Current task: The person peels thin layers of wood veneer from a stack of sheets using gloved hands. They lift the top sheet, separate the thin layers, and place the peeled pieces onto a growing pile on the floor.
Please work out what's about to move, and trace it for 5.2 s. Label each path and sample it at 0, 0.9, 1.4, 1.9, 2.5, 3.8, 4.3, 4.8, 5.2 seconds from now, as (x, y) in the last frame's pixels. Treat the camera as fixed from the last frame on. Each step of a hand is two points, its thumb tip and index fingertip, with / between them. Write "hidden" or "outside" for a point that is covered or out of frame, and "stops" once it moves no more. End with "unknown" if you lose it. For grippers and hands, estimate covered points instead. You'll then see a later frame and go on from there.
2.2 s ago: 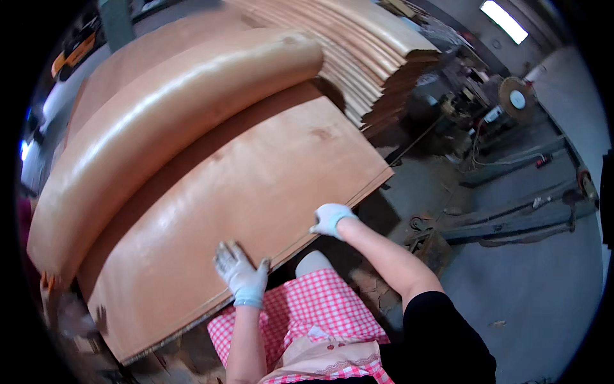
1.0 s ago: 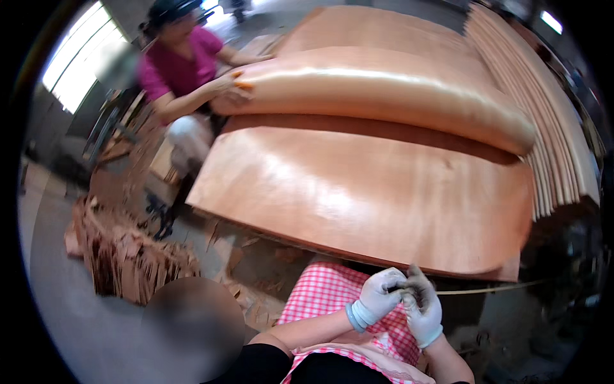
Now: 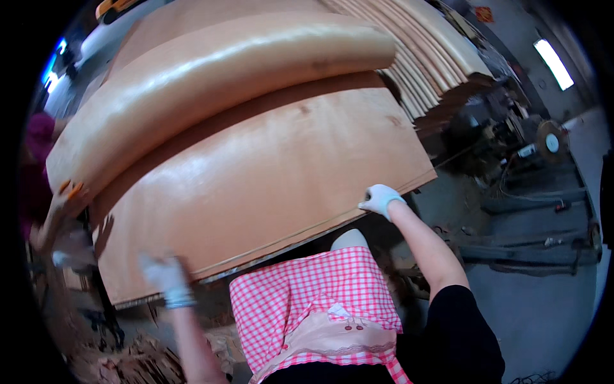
thin brown veneer tape: (307, 228) (383, 202) (395, 223) (220, 269) (337, 220) (379, 204) (451, 168) (260, 261) (226, 265)
left hand: (167, 251)/(143, 252) (295, 235)/(262, 206) (328, 259)/(326, 252) (118, 291)/(117, 292) (295, 231)/(264, 204) (295, 239)/(264, 206) (335, 255)/(331, 243) (209, 273)/(207, 274) (120, 293)/(120, 295)
right hand: (360, 208)/(369, 202) (433, 174)/(436, 175) (329, 265)/(326, 258) (389, 198)/(392, 196) (361, 210)/(369, 204) (426, 182)/(426, 179) (406, 195)/(407, 196) (314, 245)/(312, 239) (389, 200)/(393, 195)

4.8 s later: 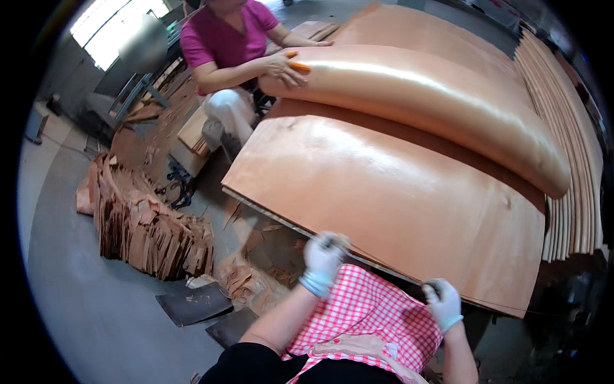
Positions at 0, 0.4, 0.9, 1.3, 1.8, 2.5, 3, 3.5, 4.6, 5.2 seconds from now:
thin brown veneer tape: (386, 268) (351, 247) (425, 279) (467, 295) (482, 298) (401, 279) (335, 242) (387, 263) (542, 315) (398, 275)
left hand: (341, 242)/(340, 241) (233, 185)/(231, 185) (338, 215)/(325, 190) (423, 277)/(427, 238) (423, 275)/(428, 244) (357, 254)/(355, 253) (228, 181)/(226, 183) (235, 182)/(220, 178) (383, 258)/(377, 234) (359, 252)/(357, 250)
right hand: (428, 290)/(429, 285) (487, 303)/(491, 302) (470, 296)/(478, 298) (494, 305)/(494, 302) (521, 311)/(520, 314) (443, 304)/(443, 302) (488, 302)/(489, 304) (468, 294)/(475, 296) (518, 307)/(518, 309) (437, 295)/(440, 286)

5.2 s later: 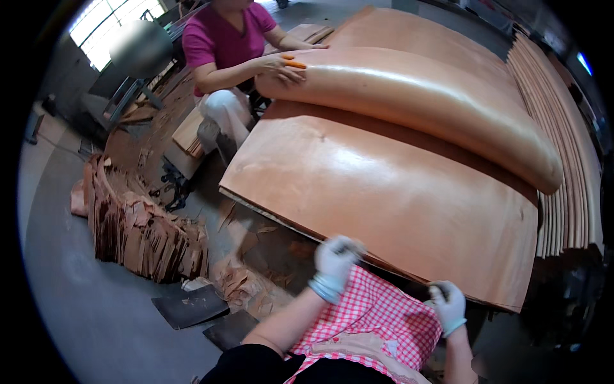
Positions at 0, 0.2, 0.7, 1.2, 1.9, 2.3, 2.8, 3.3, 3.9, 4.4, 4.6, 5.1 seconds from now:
thin brown veneer tape: (395, 273) (348, 245) (379, 258) (454, 286) (534, 310) (479, 313) (352, 241) (413, 270) (471, 295) (527, 309) (500, 315) (380, 263)
left hand: (356, 251)/(355, 249) (246, 193)/(244, 191) (242, 181)/(231, 176) (417, 270)/(418, 232) (419, 272)/(415, 252) (422, 302)/(425, 299) (229, 186)/(227, 186) (308, 199)/(288, 180) (417, 273)/(418, 233) (433, 282)/(432, 268) (448, 312)/(453, 302) (313, 225)/(309, 223)
right hand: (435, 292)/(437, 284) (471, 293)/(471, 292) (467, 293)/(475, 295) (478, 296)/(478, 294) (505, 302)/(506, 303) (426, 307)/(427, 299) (478, 291)/(482, 290) (459, 288)/(466, 289) (508, 307)/(509, 305) (500, 302)/(500, 303) (453, 310)/(452, 308) (457, 304)/(457, 303)

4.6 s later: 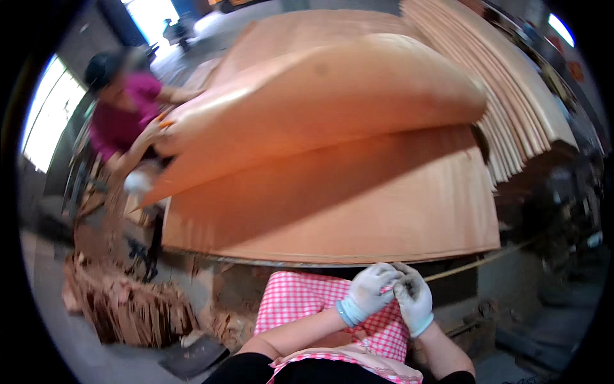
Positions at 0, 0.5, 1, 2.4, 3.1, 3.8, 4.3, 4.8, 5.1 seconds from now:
thin brown veneer tape: (460, 269) (304, 264) (271, 253) (422, 254) (541, 239) (327, 269) (281, 258) (382, 257) (411, 255)
left hand: (396, 287)/(396, 275) (236, 252)/(233, 252) (176, 238)/(175, 242) (305, 258)/(282, 226) (315, 259)/(309, 246) (298, 267)/(296, 266) (181, 240)/(179, 241) (313, 249)/(294, 223) (370, 260)/(357, 224)
right hand: (399, 283)/(399, 281) (407, 274)/(408, 273) (431, 254)/(439, 253) (492, 244)/(493, 244) (507, 247)/(507, 250) (349, 277)/(352, 266) (442, 256)/(449, 254) (419, 255)/(428, 254) (439, 252)/(441, 250)

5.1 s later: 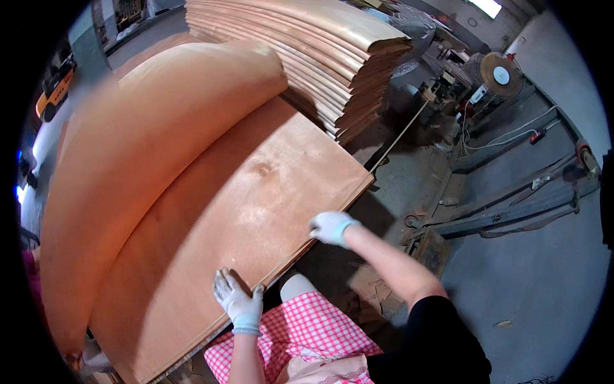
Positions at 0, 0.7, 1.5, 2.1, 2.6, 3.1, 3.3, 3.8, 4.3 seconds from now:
thin brown veneer tape: (293, 255) (405, 156) (194, 345) (254, 285) (299, 248) (405, 149) (341, 235) (199, 341) (214, 326)
left hand: (261, 287)/(224, 268) (277, 298)/(264, 292) (143, 377)/(143, 378) (150, 347)/(137, 352) (235, 304)/(195, 289) (239, 312)/(216, 305) (292, 308)/(279, 296) (152, 375)/(148, 374) (137, 377)/(133, 379)
right hand: (317, 232)/(320, 227) (367, 195)/(372, 194) (306, 249)/(309, 243) (296, 248)/(305, 237) (352, 199)/(352, 196) (372, 180)/(376, 179) (298, 290)/(299, 286) (291, 264)/(292, 259) (315, 239)/(325, 227)

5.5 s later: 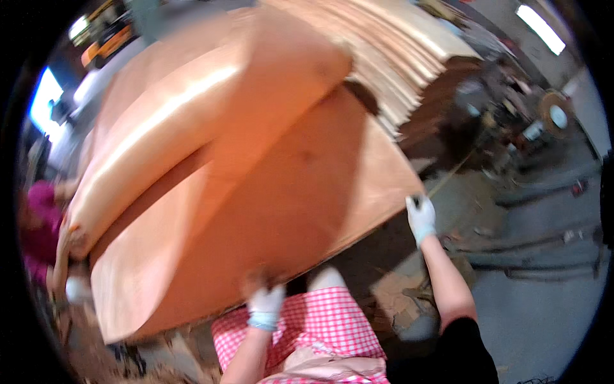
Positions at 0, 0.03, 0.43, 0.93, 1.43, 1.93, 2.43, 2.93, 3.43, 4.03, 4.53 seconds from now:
thin brown veneer tape: (449, 176) (437, 181) (329, 277) (211, 305) (299, 266) (357, 237) (423, 199) (227, 296) (217, 300) (314, 256) (361, 233)
left hand: (280, 279)/(258, 266) (291, 282)/(274, 269) (262, 309)/(258, 305) (134, 327)/(134, 328) (242, 282)/(210, 265) (276, 276)/(241, 251) (304, 283)/(292, 273) (174, 315)/(174, 316) (133, 330)/(131, 328) (287, 266)/(250, 243) (283, 271)/(247, 246)
right hand: (405, 201)/(408, 201) (393, 212)/(397, 211) (280, 310)/(279, 301) (358, 233)/(366, 226) (338, 244)/(350, 235) (417, 198)/(417, 195) (369, 240)/(371, 236) (309, 268)/(312, 263) (345, 238)/(355, 227) (336, 242)/(340, 237) (423, 191)/(426, 189)

